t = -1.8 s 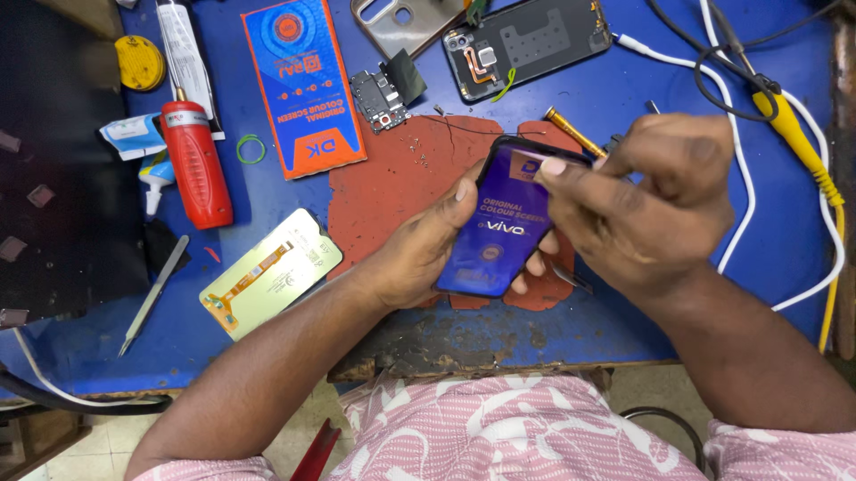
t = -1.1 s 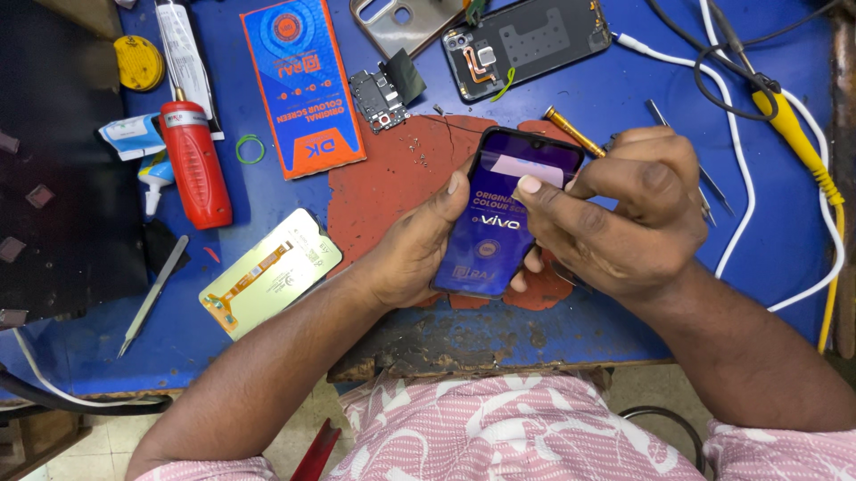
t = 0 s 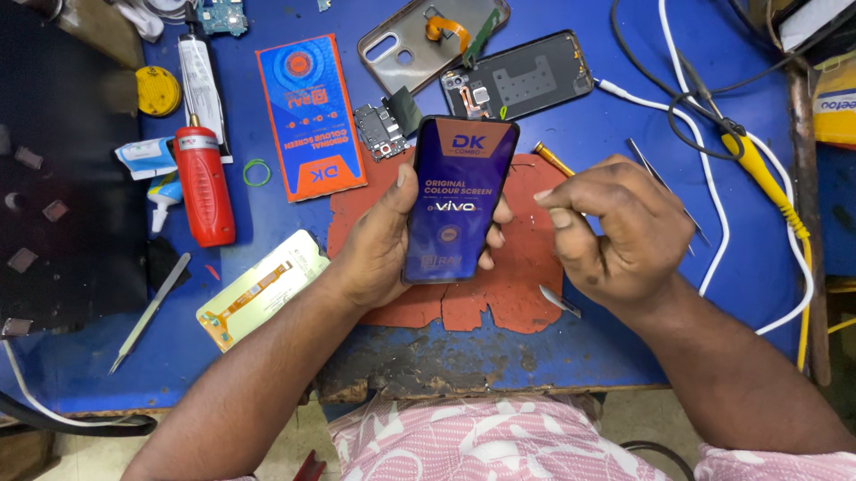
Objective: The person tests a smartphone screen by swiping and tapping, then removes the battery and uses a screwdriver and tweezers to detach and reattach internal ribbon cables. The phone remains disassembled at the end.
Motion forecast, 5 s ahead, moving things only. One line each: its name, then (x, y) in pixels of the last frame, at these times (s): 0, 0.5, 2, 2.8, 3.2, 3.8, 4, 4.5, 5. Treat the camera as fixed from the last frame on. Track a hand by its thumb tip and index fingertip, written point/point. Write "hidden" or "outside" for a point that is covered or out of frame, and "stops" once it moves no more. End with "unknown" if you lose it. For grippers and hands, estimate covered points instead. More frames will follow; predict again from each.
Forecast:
smartphone with printed screen film: (457, 200) (455, 199) (439, 187) stops
left hand: (399, 163)/(487, 171) (397, 165)/(485, 172) (375, 150)/(471, 159) (374, 150)/(470, 160) (377, 148)/(474, 158) (376, 150)/(476, 162) (375, 150)/(475, 162) (374, 149)/(472, 159) (372, 150)/(471, 155)
right hand: (552, 196)/(560, 199) (567, 210)/(576, 223) (568, 221)/(546, 218) (547, 205)/(556, 204) (556, 172)/(549, 164) (562, 177)/(552, 178) (564, 180)/(555, 180) (572, 187)/(549, 192) (563, 173)/(550, 173)

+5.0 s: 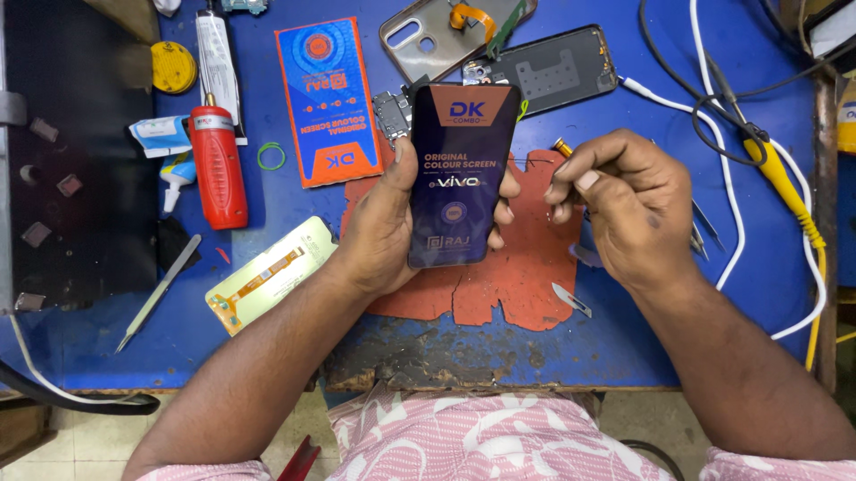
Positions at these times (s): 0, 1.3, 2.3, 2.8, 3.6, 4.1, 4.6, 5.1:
right hand: (585, 173)/(572, 173) (549, 190)/(556, 186) (543, 200)/(557, 198) (547, 189)/(555, 187) (577, 183)/(563, 175) (576, 176)/(567, 170) (570, 174)/(591, 181) (569, 177)/(600, 177)

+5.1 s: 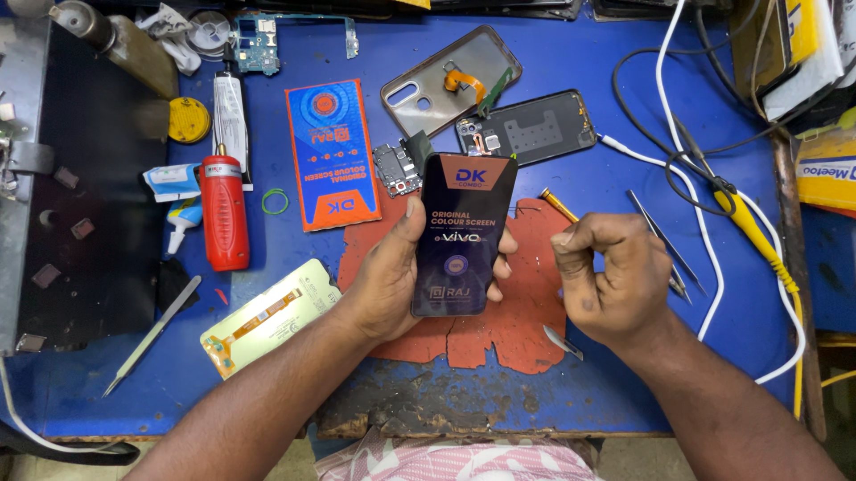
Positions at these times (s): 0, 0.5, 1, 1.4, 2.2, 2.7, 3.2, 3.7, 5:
right hand: (556, 234)/(583, 234) (557, 234)/(595, 235) (555, 234)/(581, 234) (558, 233)/(587, 233) (560, 232)/(593, 237) (560, 231)/(591, 237) (556, 233)/(589, 237) (542, 238)/(577, 235) (538, 242)/(547, 239)

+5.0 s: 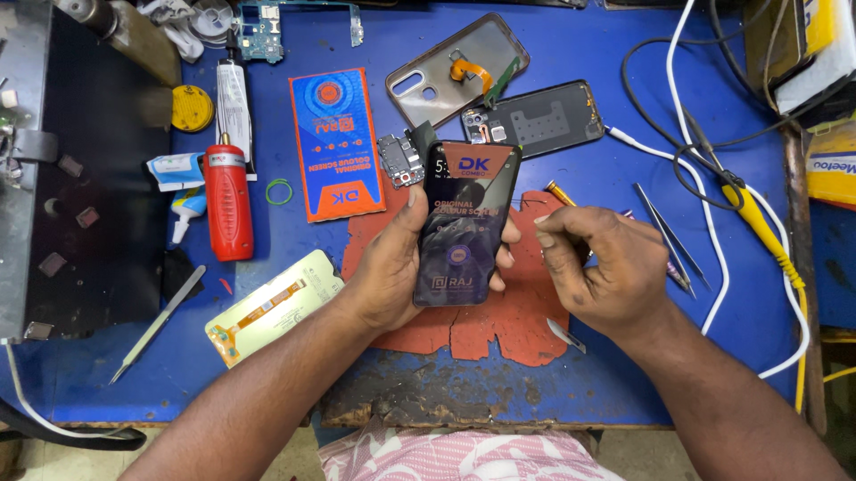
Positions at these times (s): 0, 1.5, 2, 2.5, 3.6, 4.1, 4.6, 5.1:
smartphone with printed screen film: (464, 224) (460, 223) (461, 226) (477, 245) (437, 213) (437, 215) (443, 220) (442, 221)
left hand: (413, 184)/(497, 206) (407, 191)/(486, 206) (407, 194)/(491, 210) (429, 215)/(498, 218) (376, 188)/(457, 195) (378, 186)/(460, 199) (388, 189)/(465, 209) (386, 190)/(469, 214)
right hand: (544, 226)/(554, 224) (508, 253)/(518, 200) (507, 251)/(519, 203) (501, 265)/(515, 189) (474, 320)/(446, 305) (481, 306)/(458, 282) (486, 291)/(473, 254) (494, 287)/(475, 265)

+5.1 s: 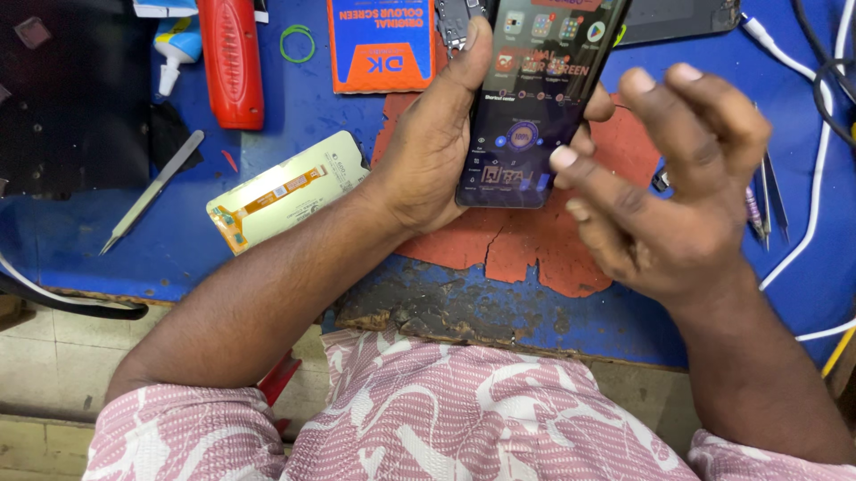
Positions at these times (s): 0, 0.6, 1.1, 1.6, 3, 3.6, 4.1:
smartphone with printed screen film: (536, 88) (536, 91) (535, 94) (543, 104) (547, 108) (542, 103) (550, 105)
left hand: (467, 22)/(575, 85) (467, 34)/(577, 66) (470, 36)/(569, 71) (477, 45)/(580, 90) (484, 56)/(582, 93) (476, 46)/(580, 86) (484, 53)/(577, 92)
right hand: (572, 192)/(562, 160) (568, 193)/(567, 142) (572, 216)/(547, 192) (561, 200)/(546, 164) (566, 198)/(564, 147) (560, 191)/(559, 149) (546, 188)/(530, 148)

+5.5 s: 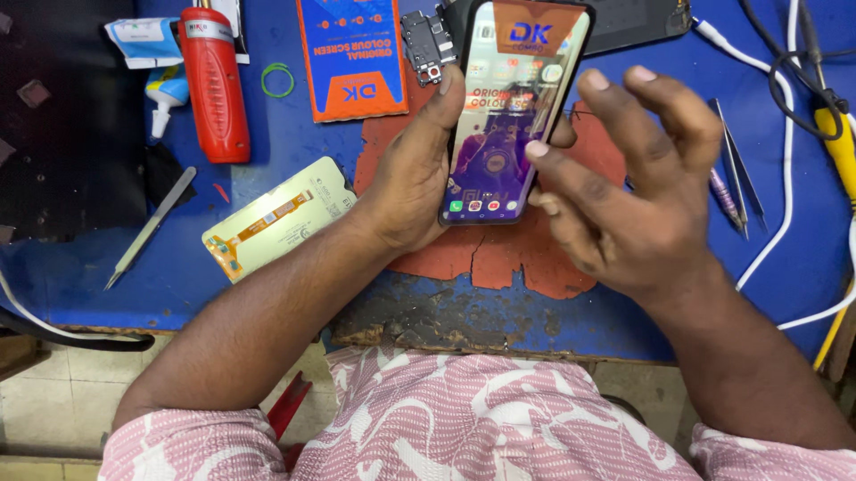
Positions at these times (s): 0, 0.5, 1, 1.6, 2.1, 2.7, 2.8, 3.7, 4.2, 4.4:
smartphone with printed screen film: (508, 114) (514, 111) (510, 103) (508, 102) (506, 103) (507, 97) (505, 94) (478, 77) (460, 63) (461, 67)
left hand: (442, 72)/(539, 89) (447, 65)/(540, 92) (442, 62)/(525, 74) (438, 60)/(536, 79) (437, 59)/(532, 74) (440, 57)/(530, 72) (439, 54)/(528, 76) (396, 27)/(514, 57) (374, 16)/(502, 38) (377, 26)/(503, 36)
right hand: (537, 192)/(533, 151) (523, 206)/(514, 166) (514, 214)/(491, 184) (485, 243)/(462, 216) (482, 249)/(463, 217) (483, 225)/(463, 191) (482, 243)/(455, 214) (503, 221)/(479, 206) (529, 209)/(507, 187) (535, 202)/(511, 180)

